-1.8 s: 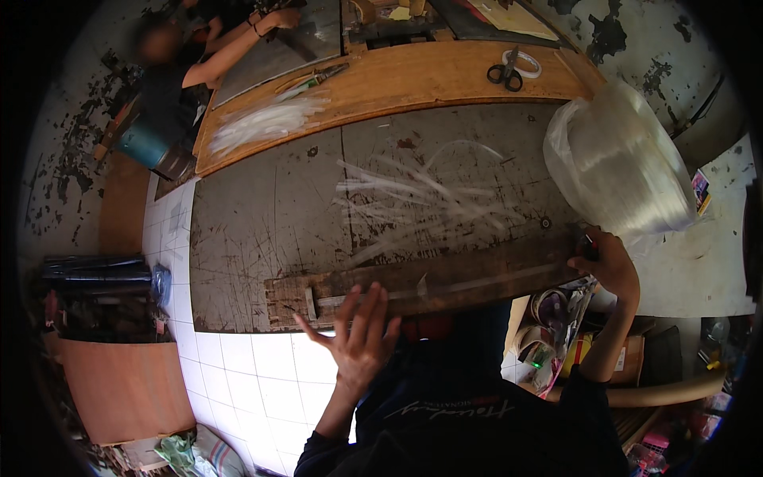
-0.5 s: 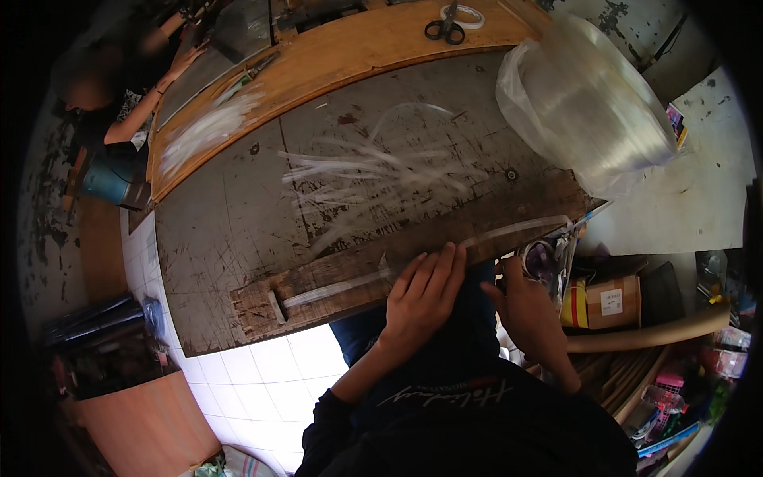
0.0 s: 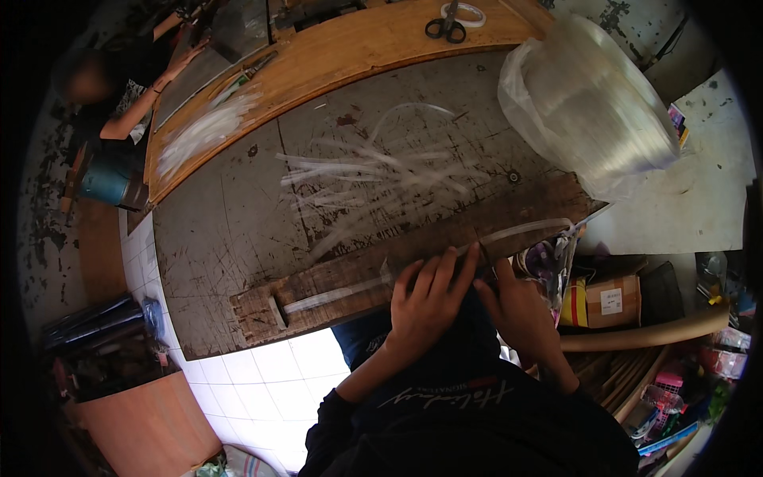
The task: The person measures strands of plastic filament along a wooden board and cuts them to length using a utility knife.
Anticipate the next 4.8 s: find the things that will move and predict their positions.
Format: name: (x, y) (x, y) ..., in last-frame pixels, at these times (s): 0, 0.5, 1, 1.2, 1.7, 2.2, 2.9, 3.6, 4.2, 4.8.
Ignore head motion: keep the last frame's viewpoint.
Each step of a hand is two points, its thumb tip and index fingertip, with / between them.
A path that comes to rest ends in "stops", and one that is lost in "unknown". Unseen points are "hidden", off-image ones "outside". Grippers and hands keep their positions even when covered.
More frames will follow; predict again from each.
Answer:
red utility knife: (490, 267) (491, 266) (490, 273) (491, 277) (486, 285) (488, 263) (520, 249) (564, 283) (517, 297) (373, 300)
long clear plastic strand: (528, 227) (528, 226) (525, 234) (525, 234) (525, 234) (525, 234) (508, 249) (541, 278) (490, 287) (326, 313)
left hand: (453, 278)/(473, 249) (457, 278)/(475, 251) (469, 262)/(470, 254) (469, 263)/(472, 257) (469, 259)/(467, 261) (467, 267)/(466, 250) (475, 263)/(476, 250) (395, 283)/(401, 281) (468, 218)/(464, 187) (296, 322)/(296, 316)
right hand: (477, 286)/(495, 275) (476, 285)/(498, 274) (479, 289)/(501, 276) (481, 292)/(503, 280) (475, 294)/(498, 284) (475, 279)/(500, 277) (502, 248)/(511, 234) (538, 279)/(549, 273) (493, 295)/(498, 280) (354, 311)/(361, 302)

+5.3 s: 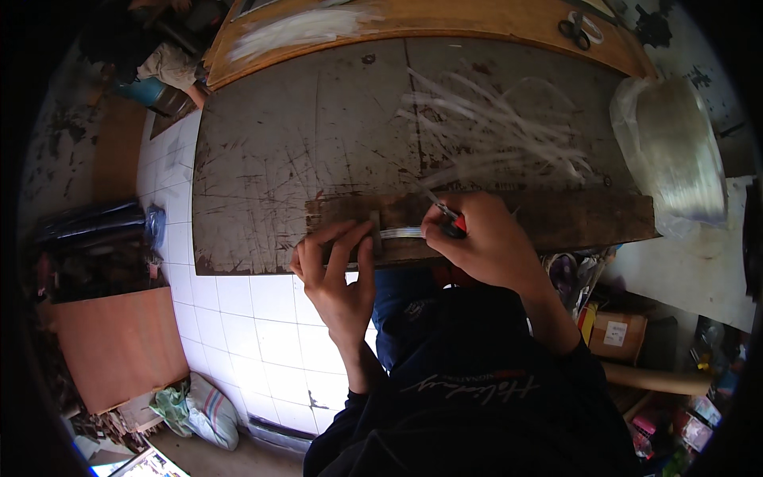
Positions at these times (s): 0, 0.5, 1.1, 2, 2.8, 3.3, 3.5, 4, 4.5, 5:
red utility knife: (452, 218) (449, 219) (489, 224) (631, 215) (626, 215) (620, 249) (591, 284) (580, 314) (593, 282) (584, 264)
long clear plastic strand: (405, 233) (406, 232) (436, 231) (520, 228) (473, 230) (485, 229) (481, 231) stops
left hand: (367, 240)/(364, 227) (367, 242)/(366, 229) (405, 260)/(400, 233) (384, 260)/(399, 233) (540, 268)/(563, 228) (547, 251)/(570, 226) stops
right hand: (426, 229)/(430, 223) (425, 232)/(435, 227) (464, 232)/(478, 227) (611, 227)/(622, 228) (608, 226)/(620, 225) (609, 246)/(631, 227) (572, 287)/(591, 264) (590, 299)/(577, 293) (580, 287)/(591, 272) (572, 277)/(586, 273)

